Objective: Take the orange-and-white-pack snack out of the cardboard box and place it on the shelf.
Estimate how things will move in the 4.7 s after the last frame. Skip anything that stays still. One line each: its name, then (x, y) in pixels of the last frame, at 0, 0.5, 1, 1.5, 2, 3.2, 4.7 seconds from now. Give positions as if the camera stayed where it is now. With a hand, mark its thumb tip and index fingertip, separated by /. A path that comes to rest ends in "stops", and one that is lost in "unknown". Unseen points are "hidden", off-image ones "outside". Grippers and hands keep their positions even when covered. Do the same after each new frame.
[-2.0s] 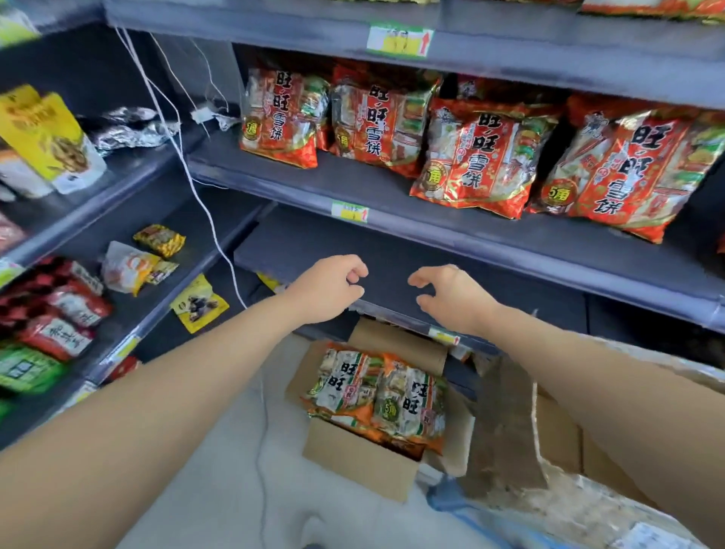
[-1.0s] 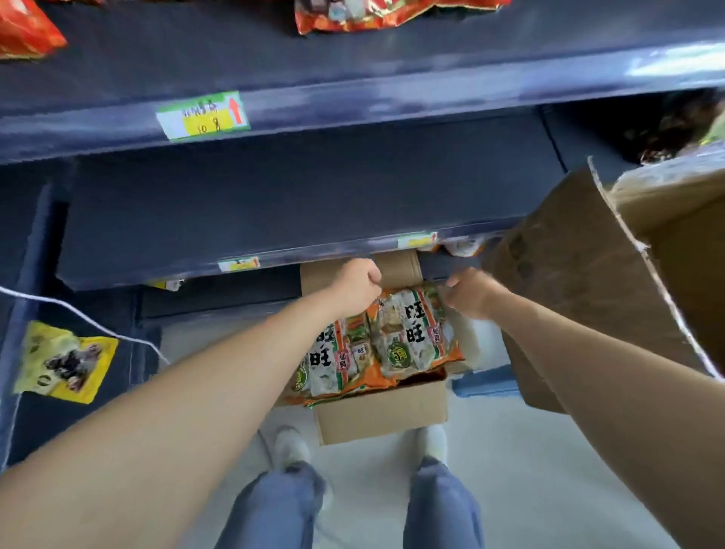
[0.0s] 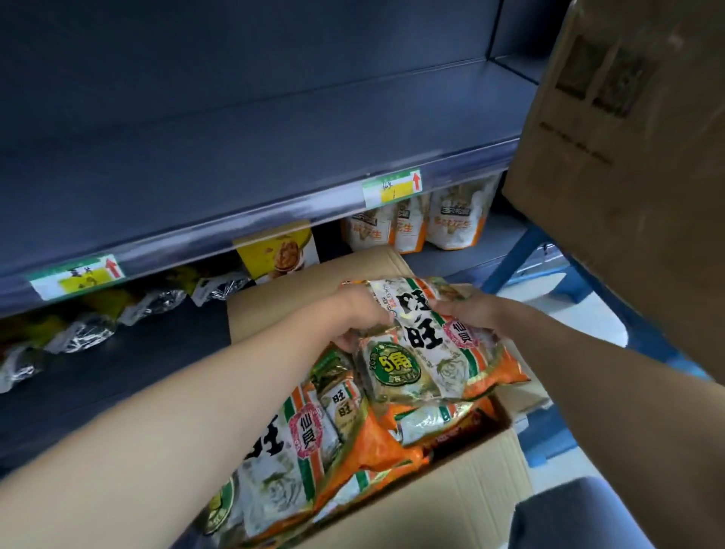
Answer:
orange-and-white rice cracker pack: (428, 342) (396, 217) (309, 6) (303, 17) (304, 22) outside outside
orange-and-white rice cracker pack: (292, 453) (292, 453) (292, 453) (292, 453) (292, 453) (292, 453) (263, 417)
left hand: (395, 318)/(373, 321) (360, 172)/(335, 126) (249, 47)/outside (253, 53)/outside (272, 62)/outside (293, 329)/(288, 320) (192, 349)/(204, 344)
right hand: (425, 303)/(444, 307) (428, 183)/(438, 199) (344, 7)/outside (340, 20)/outside (345, 46)/(364, 9) (322, 331)/(343, 333) (296, 324)/(292, 319)

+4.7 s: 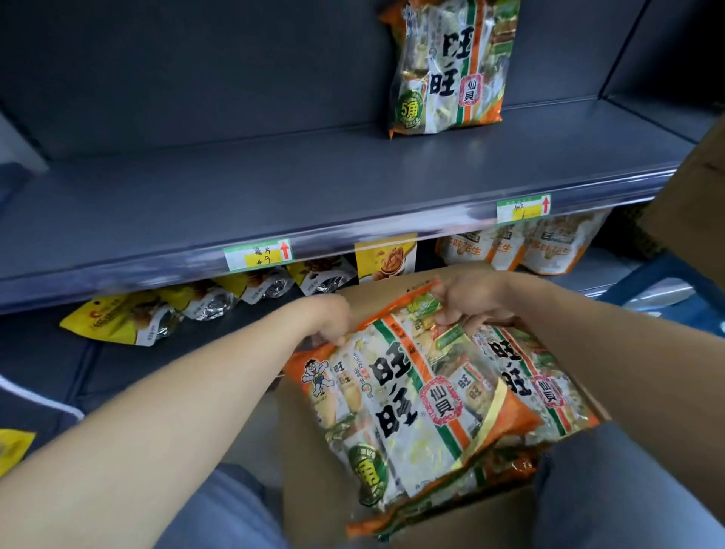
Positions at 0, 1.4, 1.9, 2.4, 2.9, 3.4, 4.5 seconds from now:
orange-and-white rice cracker pack: (406, 398) (465, 91) stops
orange-and-white rice cracker pack: (527, 383) (527, 383) (527, 383) (527, 383) (527, 383) (517, 382) (488, 358)
left hand: (336, 330)/(338, 328) (430, 101)/(401, 61) (421, 101)/(404, 58) (449, 121)/(449, 106) (453, 338)/(431, 334) (475, 337)/(417, 321) (486, 318)/(448, 281)
right hand: (436, 320)/(433, 316) (514, 101)/(532, 70) (496, 111)/(516, 79) (499, 154)/(495, 149) (504, 320)/(511, 324) (513, 354)/(534, 366) (509, 351)/(523, 351)

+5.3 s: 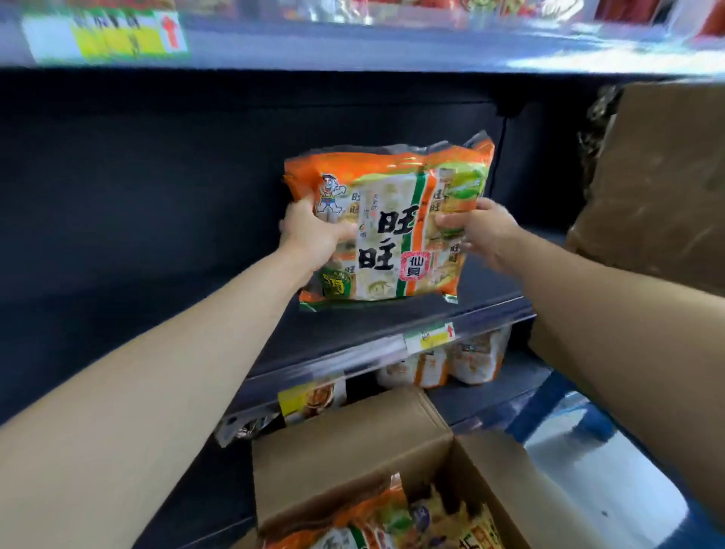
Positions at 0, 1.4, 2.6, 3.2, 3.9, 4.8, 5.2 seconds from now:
orange-and-white rice cracker pack: (387, 226) (362, 177) stops
orange-and-white rice cracker pack: (346, 530) (346, 530) (386, 510) (381, 257) (387, 260) (380, 250) (385, 243)
left hand: (368, 224)/(339, 200) (382, 441)/(377, 440) (335, 447)/(325, 433) (327, 212)/(305, 186) (357, 224)/(330, 212) (350, 269)/(313, 247) (356, 287)/(335, 265)
right hand: (432, 223)/(438, 212) (409, 442)/(405, 447) (419, 450)/(420, 432) (411, 215)/(419, 205) (415, 246)/(426, 229) (411, 249)/(435, 247) (403, 274)/(404, 272)

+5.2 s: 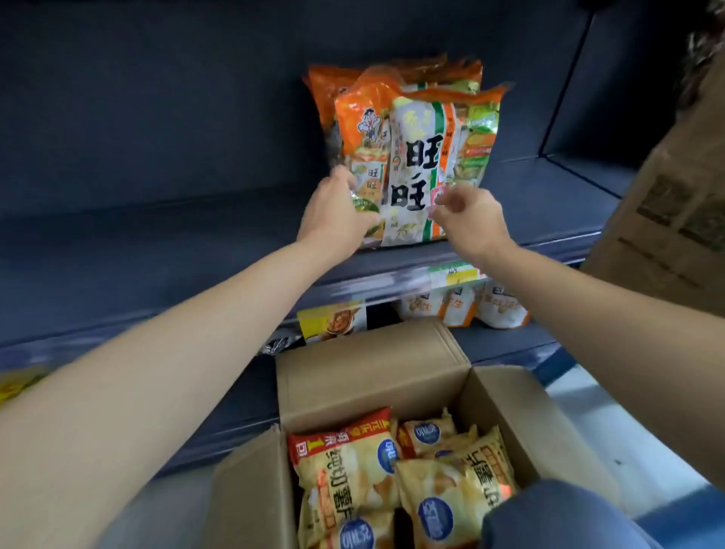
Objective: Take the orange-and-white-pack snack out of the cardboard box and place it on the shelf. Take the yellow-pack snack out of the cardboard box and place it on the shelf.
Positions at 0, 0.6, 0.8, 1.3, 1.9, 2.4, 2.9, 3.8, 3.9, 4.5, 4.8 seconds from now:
yellow potato chip bag: (346, 470) (346, 470) (346, 470) (352, 477) (351, 469) (308, 383) (79, 228) (139, 192) (148, 186) (159, 185) (155, 176)
yellow potato chip bag: (455, 495) (455, 495) (455, 495) (468, 498) (472, 494) (420, 418) (151, 180) (176, 171) (173, 168) (200, 167) (200, 163)
left hand: (378, 209)/(357, 184) (334, 444)/(323, 429) (346, 452)/(339, 421) (381, 451)/(357, 420) (363, 410)/(365, 422) (311, 312)/(307, 324) outside (110, 186)/(51, 148) (118, 195)/(55, 133) (129, 209)/(84, 172) (126, 206)/(82, 173)
right hand: (433, 199)/(436, 197) (401, 429)/(408, 423) (415, 451)/(426, 443) (422, 474)/(436, 468) (427, 437)/(435, 436) (396, 310)/(403, 318) (237, 133)/(223, 129) (196, 200)/(242, 147) (202, 199)/(239, 140) (212, 207)/(253, 159) (218, 202)/(243, 163)

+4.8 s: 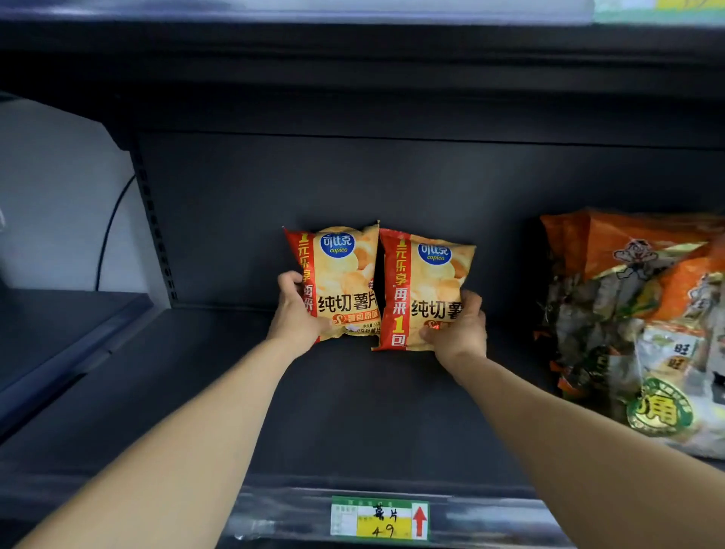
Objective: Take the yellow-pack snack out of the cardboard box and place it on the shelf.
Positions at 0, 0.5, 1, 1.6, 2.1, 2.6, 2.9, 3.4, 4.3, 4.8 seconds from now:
yellow potato chip bag: (336, 282) (329, 280) (331, 282) (329, 238) stops
yellow potato chip bag: outside outside outside outside outside outside outside outside outside (341, 341)
yellow potato chip bag: outside outside outside outside outside outside outside outside outside (570, 340)
left hand: (331, 319)/(304, 279) (323, 311)/(289, 262) (329, 310)/(299, 252) (531, 462)/(536, 442) outside outside outside outside (574, 490)/(591, 518) (284, 253)/(289, 265)
right hand: (422, 331)/(455, 294) (437, 334)/(466, 310) (425, 331)/(472, 297) (575, 473)/(567, 455) outside outside outside outside outside (624, 248)/(615, 258)

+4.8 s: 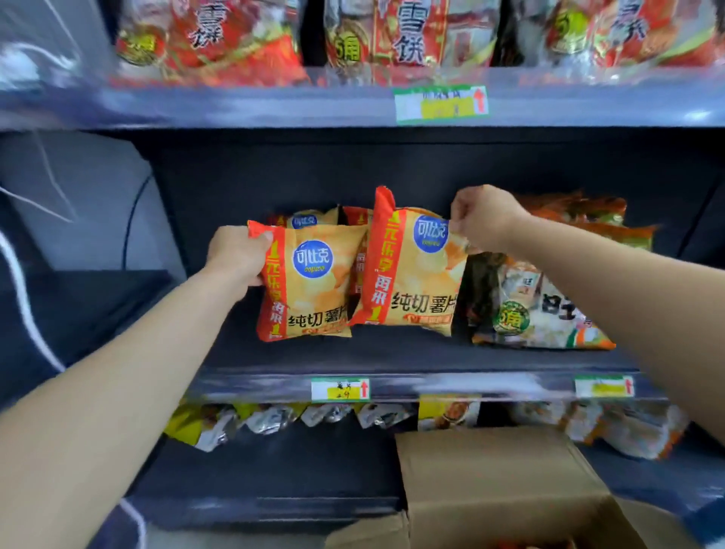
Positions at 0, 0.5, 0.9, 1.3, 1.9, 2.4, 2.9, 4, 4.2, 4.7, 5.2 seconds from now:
yellow potato chip bag: (308, 280) (306, 285) (314, 278) (316, 277) (304, 272) (299, 265) (287, 268) stops
yellow potato chip bag: (413, 266) (388, 279) (388, 282) (387, 275) (381, 269) (379, 269) (372, 276) stops
yellow potato chip bag: outside outside outside outside outside outside outside outside outside outside (514, 520)
yellow potato chip bag: outside outside outside outside outside outside outside outside outside outside (583, 479)
left hand: (272, 230)/(275, 237) (288, 257)/(274, 259) (300, 292)/(271, 249) (322, 307)/(280, 253) (283, 300)/(265, 253) (311, 285)/(298, 266) (503, 493)/(500, 486) outside outside outside (466, 444)/(474, 453)
right hand: (459, 219)/(453, 225) (404, 278)/(410, 228) (384, 311)/(428, 278) (376, 306)/(412, 295) (377, 308)/(409, 297) (399, 310)/(416, 301) (536, 491)/(537, 496) outside outside outside (611, 466)/(615, 462)

